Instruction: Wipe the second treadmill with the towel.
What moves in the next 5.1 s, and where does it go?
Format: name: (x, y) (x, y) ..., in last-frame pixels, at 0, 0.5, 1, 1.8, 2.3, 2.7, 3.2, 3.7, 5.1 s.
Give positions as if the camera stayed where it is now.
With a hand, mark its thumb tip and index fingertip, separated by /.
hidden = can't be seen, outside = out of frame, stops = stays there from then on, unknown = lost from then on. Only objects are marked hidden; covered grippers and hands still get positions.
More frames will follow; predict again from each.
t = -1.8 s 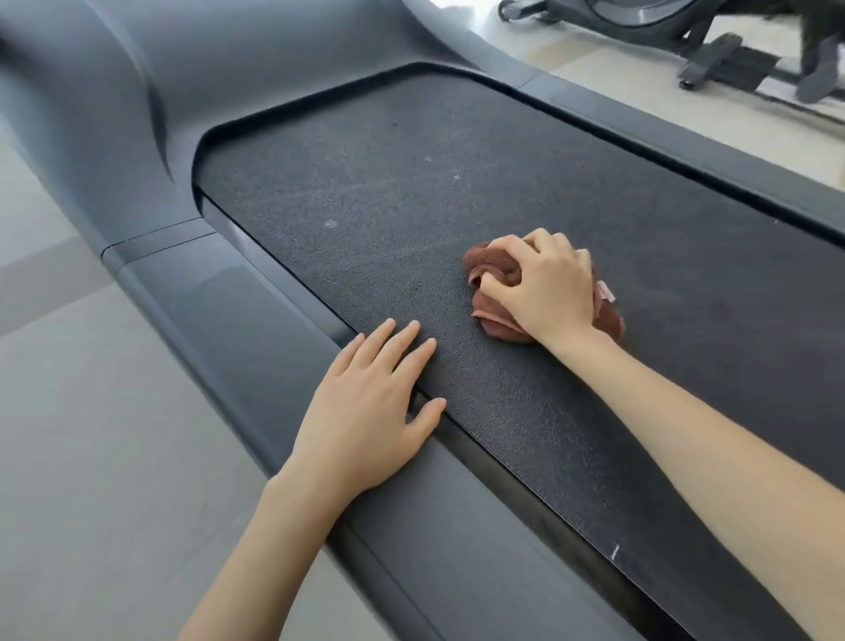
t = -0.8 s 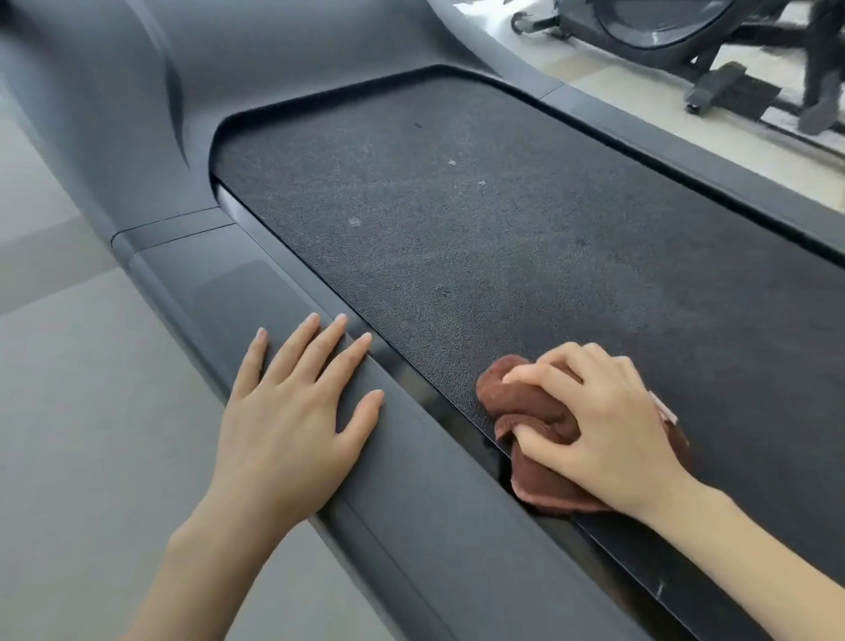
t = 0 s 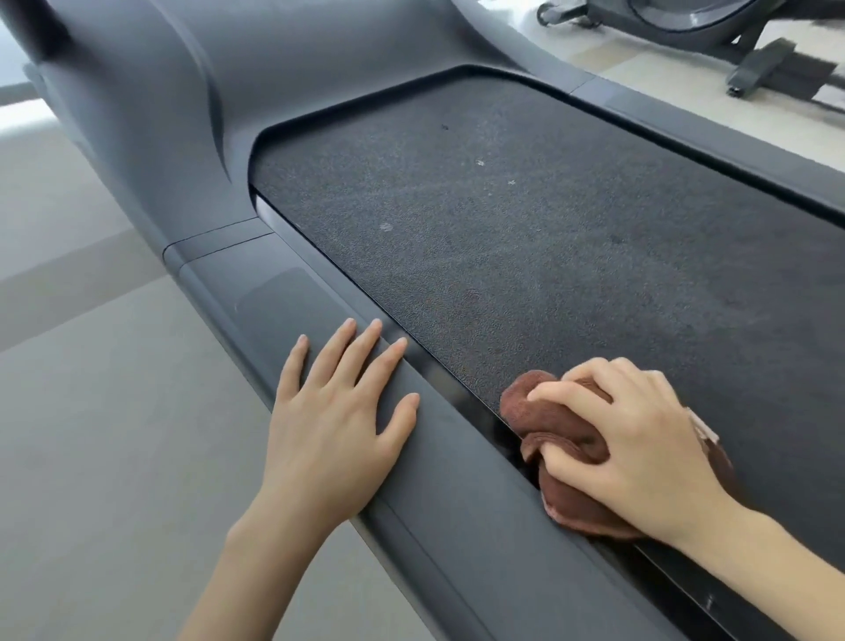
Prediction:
brown towel: (601, 456) (458, 269) (662, 451) (728, 414) (715, 293) (685, 367) (628, 259) (643, 263) (397, 272)
left hand: (411, 389)/(403, 336) (411, 387)/(405, 344) (462, 379)/(452, 330) (559, 366)/(536, 302) (560, 371)/(532, 317) (574, 367)/(538, 308) (563, 372)/(540, 311) (397, 281)/(400, 252) (308, 229)/(303, 191)
right hand: (542, 437)/(534, 401) (404, 243)/(420, 227) (606, 425)/(597, 391) (685, 387)/(668, 357) (672, 252)/(684, 243) (645, 352)/(630, 325) (591, 227)/(603, 213) (602, 237)/(599, 219) (356, 238)/(381, 234)

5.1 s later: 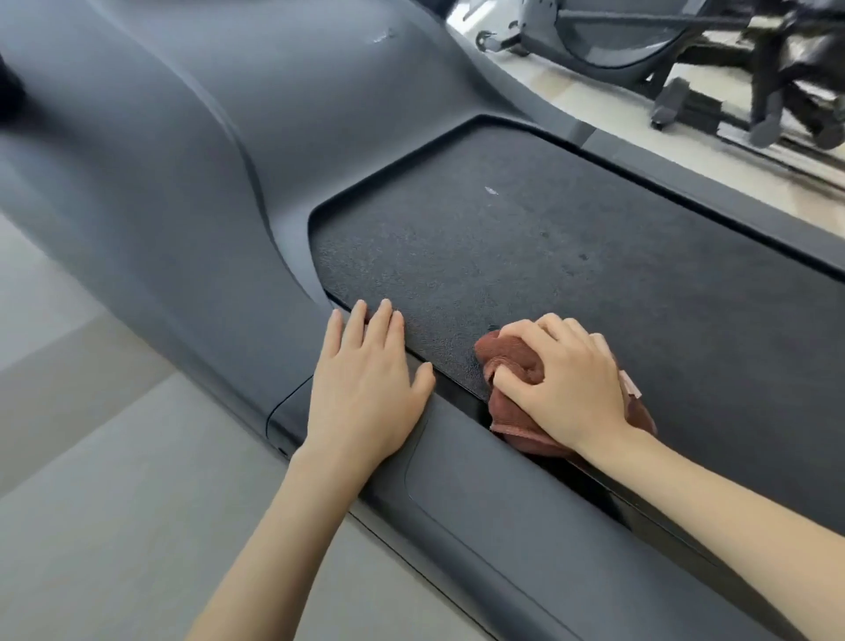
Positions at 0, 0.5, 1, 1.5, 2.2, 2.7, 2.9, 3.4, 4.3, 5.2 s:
brown towel: (548, 397) (451, 236) (554, 388) (398, 262) (454, 331) (449, 275) (560, 360) (582, 229) (536, 213) (429, 201)
left hand: (429, 352)/(397, 296) (435, 350)/(403, 288) (425, 351)/(389, 317) (393, 336)/(339, 284) (391, 334)/(329, 281) (393, 337)/(341, 278) (391, 338)/(351, 284) (437, 279)/(406, 236) (432, 281)/(406, 238) (392, 292)/(380, 264)
right hand: (497, 362)/(498, 341) (406, 209)/(417, 198) (511, 376)/(501, 350) (344, 238)/(349, 221) (415, 320)/(399, 306) (405, 262)/(406, 239) (533, 346)/(516, 323) (552, 197)/(563, 191) (503, 186)/(513, 177) (385, 180)/(390, 171)

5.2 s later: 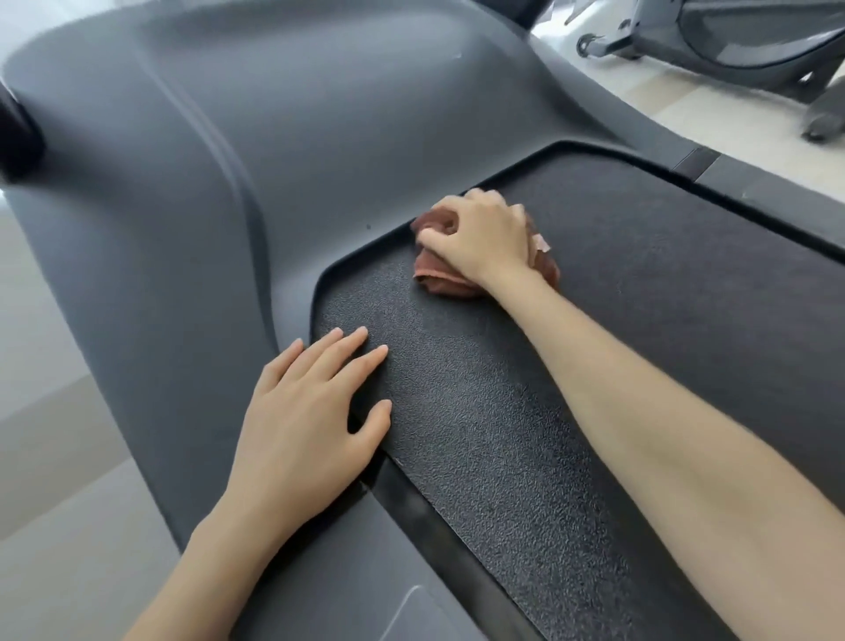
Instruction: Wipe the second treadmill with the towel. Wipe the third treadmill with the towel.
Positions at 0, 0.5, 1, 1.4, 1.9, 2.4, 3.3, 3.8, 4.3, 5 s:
brown towel: (475, 254) (514, 404) (505, 384) (596, 551) (551, 422) outside hidden hidden hidden hidden
left hand: (390, 396)/(391, 345) (362, 400)/(370, 368) (351, 386)/(369, 358) (444, 456)/(402, 369) (442, 480)/(398, 415) (445, 475)/(401, 402) outside unknown
right hand: (422, 229)/(433, 216) (456, 395)/(449, 363) (435, 357)/(443, 334) (536, 525)/(524, 478) (490, 389)/(489, 365) outside unknown

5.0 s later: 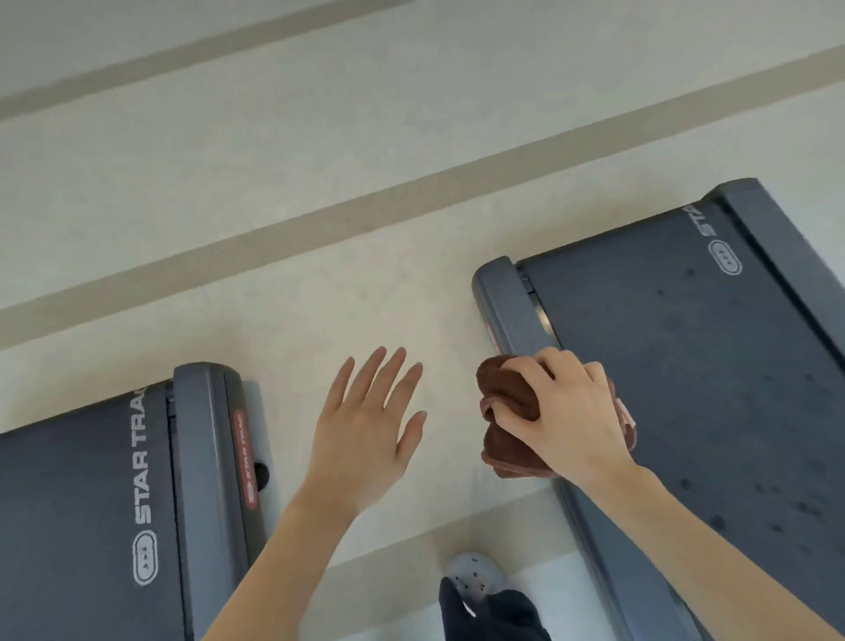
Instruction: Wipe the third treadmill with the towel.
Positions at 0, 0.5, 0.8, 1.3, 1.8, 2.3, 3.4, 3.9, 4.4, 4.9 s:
brown towel: (541, 416) (546, 348) (573, 306) (614, 276) (580, 305) (613, 266) (552, 279) (599, 272) (562, 287) (572, 319)
left hand: (417, 409)/(414, 372) (417, 320)/(428, 296) (453, 257)/(464, 244) (540, 220)/(546, 215) (535, 271)/(545, 264) (529, 284)/(545, 271) (519, 273)/(525, 265) (516, 272)/(533, 250) (519, 277)/(531, 261) (543, 305)/(562, 292)
right hand: (497, 398)/(514, 379) (523, 316)/(532, 322) (557, 271)/(564, 279) (607, 249)/(612, 262) (574, 286)/(584, 291) (606, 243)/(620, 242) (542, 261)/(552, 260) (593, 248)/(608, 248) (556, 268)/(565, 264) (568, 302)/(580, 301)

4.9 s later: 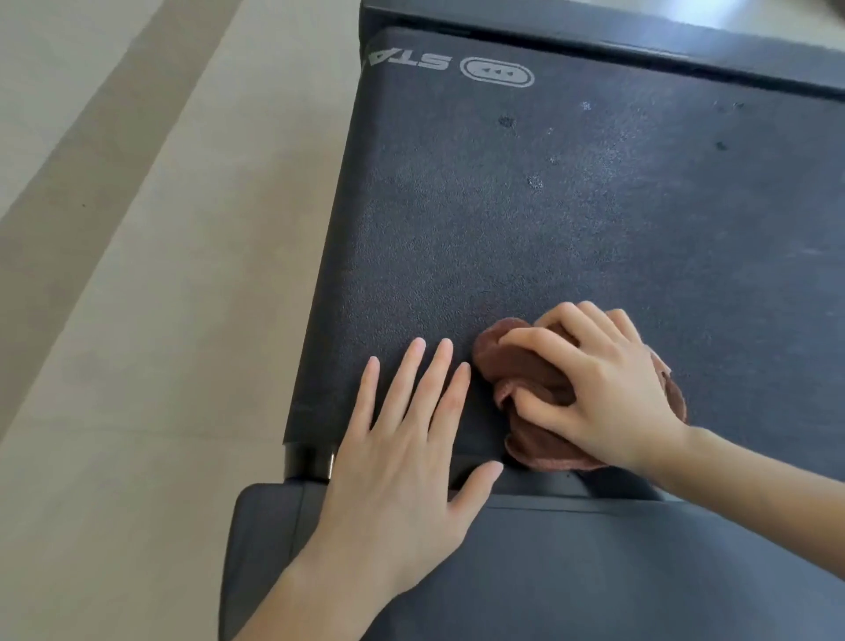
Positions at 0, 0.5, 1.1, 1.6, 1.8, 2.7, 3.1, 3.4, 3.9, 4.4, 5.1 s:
brown towel: (565, 394) (573, 269) (674, 355) (618, 456) (725, 399) (564, 626) (599, 601) (844, 575) (828, 411) (776, 367) outside
left hand: (490, 454)/(454, 368) (479, 458)/(455, 376) (477, 455)/(455, 376) (484, 455)/(451, 376) (567, 396)/(514, 321) (518, 364)/(531, 305) (487, 381)/(501, 328) (490, 378)/(506, 325) (651, 358)/(646, 299) (678, 350)/(662, 291) (713, 352)/(666, 294)
right hand: (509, 375)/(504, 339) (528, 228)/(544, 210) (643, 334)/(631, 308) (564, 437)/(554, 401) (685, 363)/(681, 336) (475, 577)/(493, 519) (519, 561)/(520, 506) (779, 513)/(763, 477) (784, 362)/(787, 343) (730, 320)/(735, 304) outside

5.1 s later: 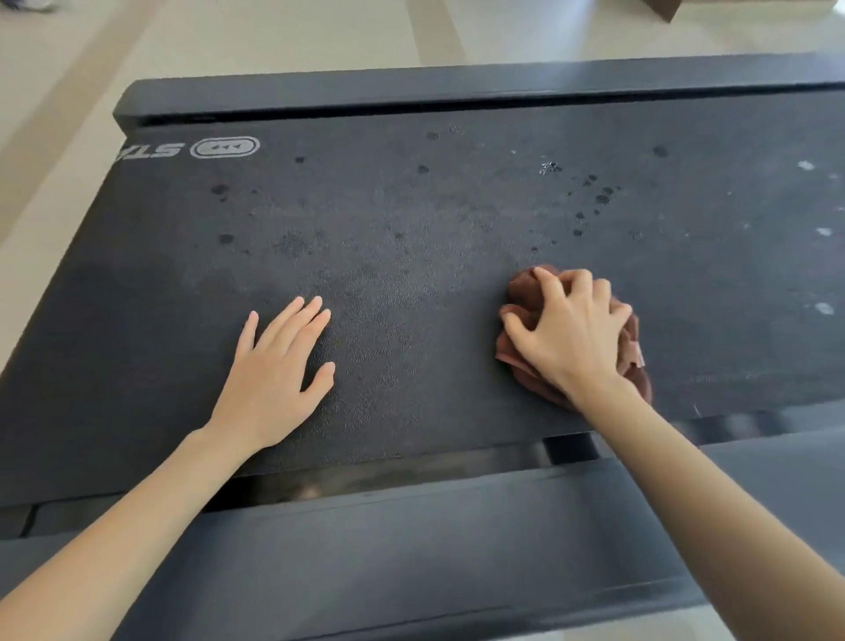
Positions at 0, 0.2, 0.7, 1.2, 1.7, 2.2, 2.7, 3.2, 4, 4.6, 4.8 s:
brown towel: (568, 337) (461, 348) (523, 323) (411, 307) (354, 311) (460, 318) (469, 346) (447, 376) (666, 388) (741, 350) (658, 350)
left hand: (331, 361)/(326, 314) (329, 362)/(326, 313) (266, 346)/(276, 312) (242, 343)/(233, 304) (244, 344)/(234, 309) (244, 344)/(233, 308) (240, 344)/(226, 308) (298, 360)/(302, 320) (572, 338)/(561, 296) (573, 338)/(564, 295) (540, 332)/(537, 295)
right hand: (511, 307)/(543, 274) (398, 327)/(423, 284) (469, 291)/(509, 250) (375, 282)/(384, 267) (313, 285)/(323, 270) (423, 280)/(441, 264) (440, 311)/(453, 290) (410, 345)/(420, 320) (622, 361)/(621, 335) (692, 307)/(706, 293) (608, 324)/(606, 300)

